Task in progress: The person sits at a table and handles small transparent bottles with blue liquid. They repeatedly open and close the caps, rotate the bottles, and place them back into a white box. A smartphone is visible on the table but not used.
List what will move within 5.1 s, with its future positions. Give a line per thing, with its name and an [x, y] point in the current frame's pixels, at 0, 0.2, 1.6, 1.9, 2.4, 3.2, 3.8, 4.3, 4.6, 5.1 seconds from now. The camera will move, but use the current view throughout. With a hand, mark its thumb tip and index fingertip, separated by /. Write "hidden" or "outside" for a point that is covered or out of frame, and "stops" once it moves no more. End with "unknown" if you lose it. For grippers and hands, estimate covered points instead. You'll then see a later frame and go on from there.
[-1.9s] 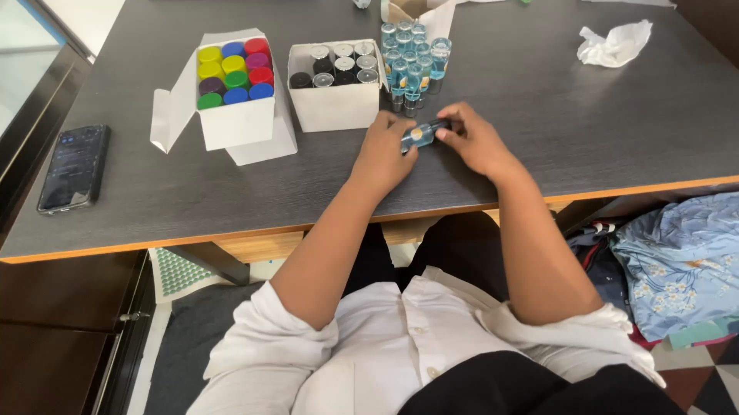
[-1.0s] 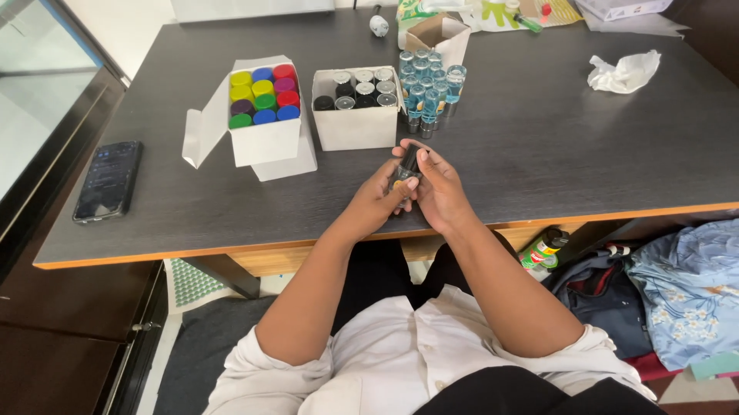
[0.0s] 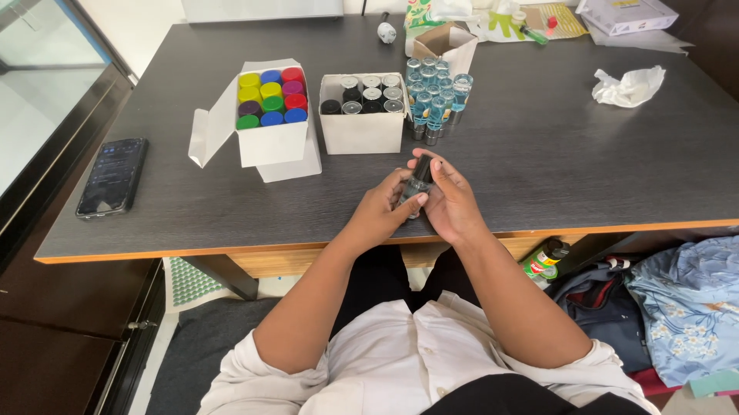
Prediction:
small clear bottle of blue liquid with round sticker: [415, 193] [413, 195] [394, 186] [393, 186] [382, 182] [365, 179] [383, 180] [406, 197] stops
black bottle cap: [424, 168] [423, 170] [422, 168] [425, 168] [411, 172] [408, 153] stops
left hand: [424, 195]/[421, 175] [427, 205]/[419, 182] [408, 179]/[403, 174] [407, 179]/[401, 172] [378, 167]/[382, 167] [356, 166]/[360, 160] [372, 175]/[377, 156] [404, 191]/[407, 167] [410, 193]/[405, 166] [416, 201]/[409, 163]
right hand: [432, 159]/[416, 150] [432, 161]/[416, 154] [427, 170]/[419, 155] [429, 163]/[429, 163] [402, 181]/[412, 162] [422, 174]/[428, 143] [437, 154]/[428, 165] [422, 171]/[430, 201] [418, 171]/[431, 205] [417, 170]/[424, 203]

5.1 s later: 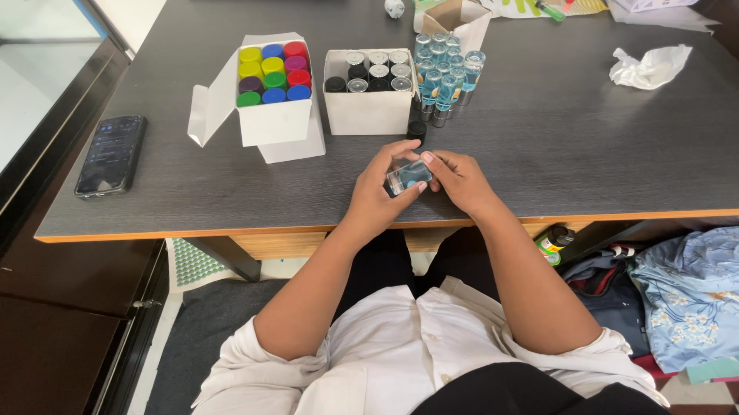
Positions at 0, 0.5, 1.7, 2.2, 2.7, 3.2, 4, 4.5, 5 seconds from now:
small clear bottle of blue liquid with round sticker: [411, 176] [420, 176] [423, 171] [421, 166] [421, 170] [427, 171] [423, 166] [425, 171] [428, 172]
left hand: [424, 184]/[417, 143] [432, 187]/[418, 140] [413, 170]/[414, 142] [421, 179]/[415, 139] [423, 174]/[416, 142] [410, 165]/[417, 143] [418, 176]/[400, 132] [424, 186]/[406, 132] [428, 190]/[410, 133]
right hand: [425, 152]/[431, 186] [434, 150]/[438, 180] [438, 147]/[445, 180] [438, 146]/[447, 177] [438, 146]/[449, 179] [442, 144]/[450, 177] [443, 145]/[451, 174] [442, 146]/[450, 175] [444, 145]/[445, 174]

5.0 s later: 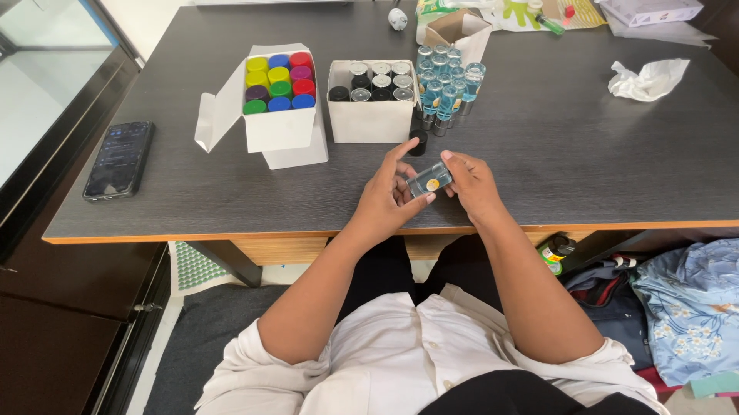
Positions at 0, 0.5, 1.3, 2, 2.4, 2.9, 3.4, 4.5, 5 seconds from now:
left hand: [429, 197]/[412, 141] [424, 182]/[424, 150] [423, 190]/[414, 143] [419, 180]/[407, 142] [422, 186]/[395, 138] [423, 193]/[397, 138] [427, 196]/[404, 135] [411, 174]/[416, 147] [412, 178]/[415, 147]

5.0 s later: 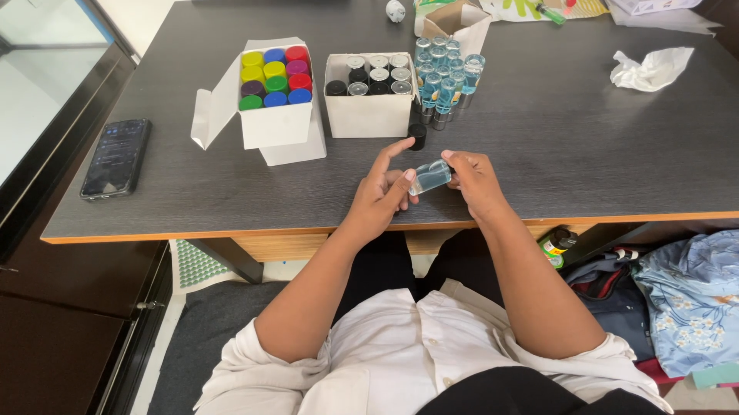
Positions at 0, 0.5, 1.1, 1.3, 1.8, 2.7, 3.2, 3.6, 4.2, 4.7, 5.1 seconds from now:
left hand: [410, 172]/[412, 141] [413, 176]/[407, 138] [415, 191]/[408, 139] [412, 191]/[409, 141] [429, 187]/[406, 131] [422, 180]/[394, 132] [418, 182]/[404, 143] stops

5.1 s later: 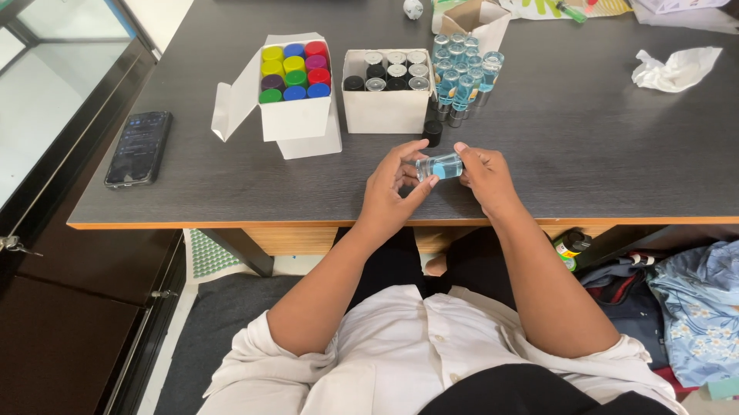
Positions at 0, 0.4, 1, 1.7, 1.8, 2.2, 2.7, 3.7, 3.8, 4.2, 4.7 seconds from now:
left hand: [433, 179]/[424, 143] [432, 178]/[423, 143] [433, 179]/[425, 143] [437, 173]/[430, 139] [425, 167]/[434, 144] [428, 171]/[413, 132] [432, 176]/[418, 129] [431, 181]/[435, 159] [432, 182]/[435, 158] [430, 175]/[441, 158] [440, 189]/[448, 159]

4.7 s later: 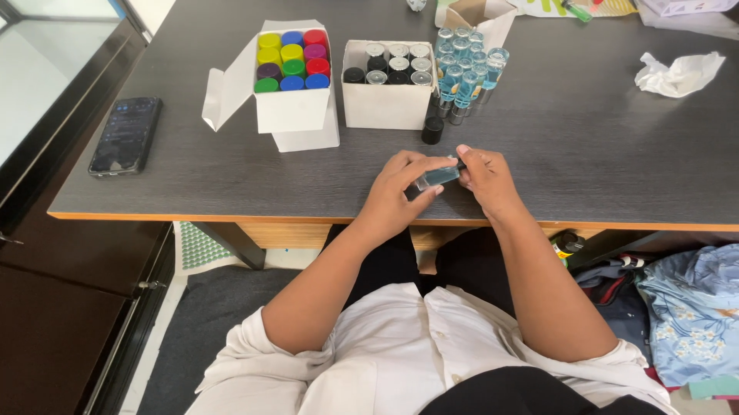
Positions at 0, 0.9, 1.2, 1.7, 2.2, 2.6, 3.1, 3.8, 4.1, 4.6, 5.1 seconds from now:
small clear bottle of blue liquid with round sticker: [439, 175] [439, 172] [442, 172] [440, 172] [440, 174] [426, 160] [407, 156] [416, 158] [414, 158] [399, 100] hidden
black bottle cap: [433, 130] [433, 130] [433, 130] [433, 130] [433, 130] [433, 130] [437, 133] [449, 129] [439, 137] [383, 84] [372, 18]
left hand: [441, 188]/[451, 158] [439, 185]/[451, 162] [434, 175]/[439, 146] [436, 179]/[431, 138] [440, 188]/[431, 136] [417, 163]/[418, 137] [397, 150]/[404, 137] [409, 155]/[415, 143] [410, 153]/[414, 142] [424, 113]/[389, 40] [351, 53]/[360, 20]
right hand: [462, 147]/[464, 179] [461, 149]/[468, 181] [463, 147]/[470, 182] [464, 147]/[469, 181] [464, 146]/[470, 182] [480, 135]/[452, 147] [430, 156]/[430, 136] [478, 150]/[472, 128] [460, 156]/[446, 133] [494, 140]/[489, 123] [498, 140]/[491, 123]

